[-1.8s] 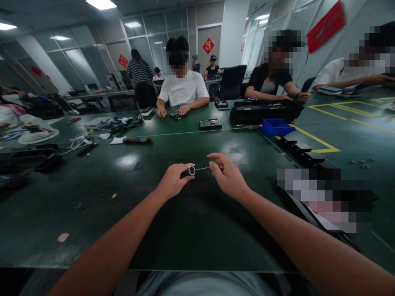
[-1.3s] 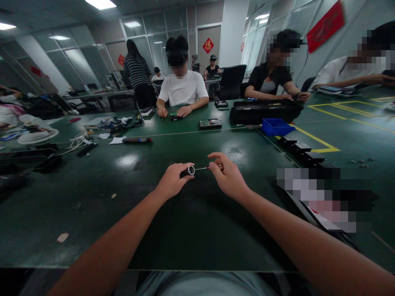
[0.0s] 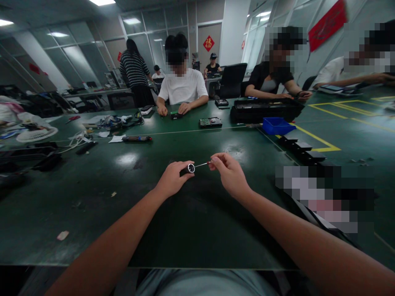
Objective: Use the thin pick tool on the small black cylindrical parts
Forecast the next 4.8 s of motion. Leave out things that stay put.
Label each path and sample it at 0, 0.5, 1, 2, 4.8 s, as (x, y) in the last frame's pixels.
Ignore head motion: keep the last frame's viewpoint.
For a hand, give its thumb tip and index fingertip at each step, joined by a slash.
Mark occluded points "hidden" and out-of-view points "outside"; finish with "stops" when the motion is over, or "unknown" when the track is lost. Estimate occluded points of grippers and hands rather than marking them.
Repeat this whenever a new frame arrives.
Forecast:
thin pick tool with red handle: (208, 163) (212, 166) (216, 157) (214, 157) (211, 162)
small round end cap: (191, 168) (195, 171) (207, 179) hidden hidden
left hand: (193, 174)/(195, 163) (194, 176)/(197, 165) (191, 169)/(193, 159) (198, 170)/(195, 170) (45, 188)/(41, 180)
right hand: (213, 158)/(211, 160) (221, 152)/(218, 159) (228, 149)/(223, 153) (228, 150)/(222, 153) (221, 152)/(216, 157)

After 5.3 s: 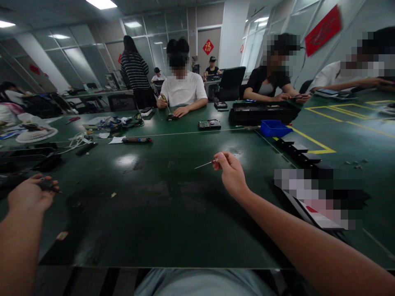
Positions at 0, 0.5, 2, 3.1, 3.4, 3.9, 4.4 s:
black cylindrical part with silver rim: (61, 178) (77, 168) (189, 172) stops
right hand: (219, 153)/(214, 158) (218, 153)/(214, 158) (214, 157)/(212, 161) (213, 157)/(211, 161) (210, 157)/(215, 171) (207, 164)/(206, 166) (212, 160)/(211, 159)

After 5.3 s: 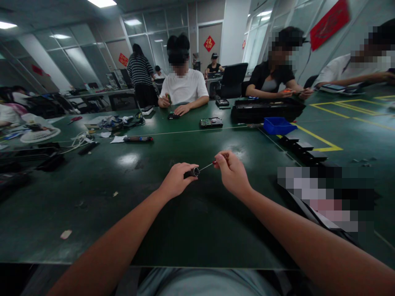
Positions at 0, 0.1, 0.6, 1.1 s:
black cylindrical part with silver rim: (192, 173) (192, 173) (186, 163) (184, 166)
left hand: (196, 177)/(199, 167) (196, 178)/(199, 168) (192, 168)/(190, 157) (191, 169)/(190, 165)

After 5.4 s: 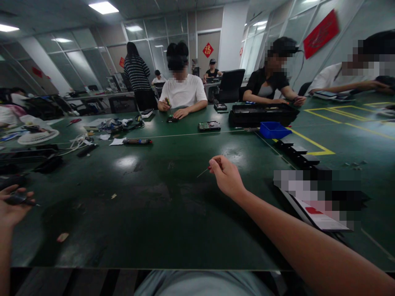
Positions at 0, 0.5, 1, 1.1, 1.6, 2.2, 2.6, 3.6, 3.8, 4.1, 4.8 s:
black cylindrical part with silver rim: hidden hidden (30, 193) (31, 191) (55, 175) (142, 153) (189, 174) stops

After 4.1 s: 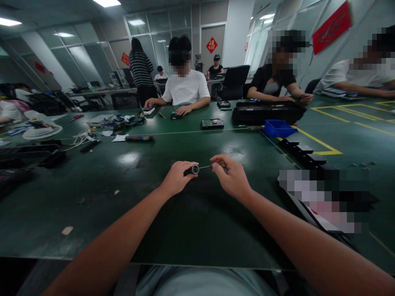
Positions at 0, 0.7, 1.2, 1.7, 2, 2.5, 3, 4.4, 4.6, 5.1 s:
right hand: (214, 162)/(211, 164) (214, 162)/(210, 160) (222, 152)/(219, 159) (219, 155)/(216, 158) (215, 156)/(216, 163) (213, 162)/(209, 165) (215, 160)/(210, 164) (221, 153)/(217, 158) (215, 156)/(213, 159) (217, 156)/(214, 159)

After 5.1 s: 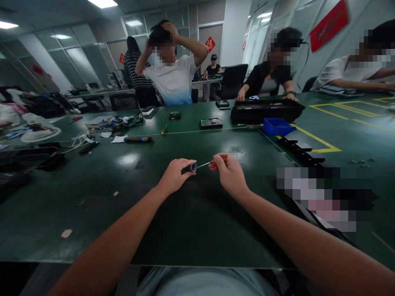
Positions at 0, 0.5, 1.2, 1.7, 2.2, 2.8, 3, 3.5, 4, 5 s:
left hand: (194, 173)/(197, 162) (194, 172)/(196, 162) (195, 173)/(198, 162) (194, 175)/(197, 164) (195, 175)/(198, 164) (195, 174)/(198, 164) (195, 174)/(198, 164) (195, 176)/(198, 165) (194, 173)/(196, 163) (201, 175)/(201, 171)

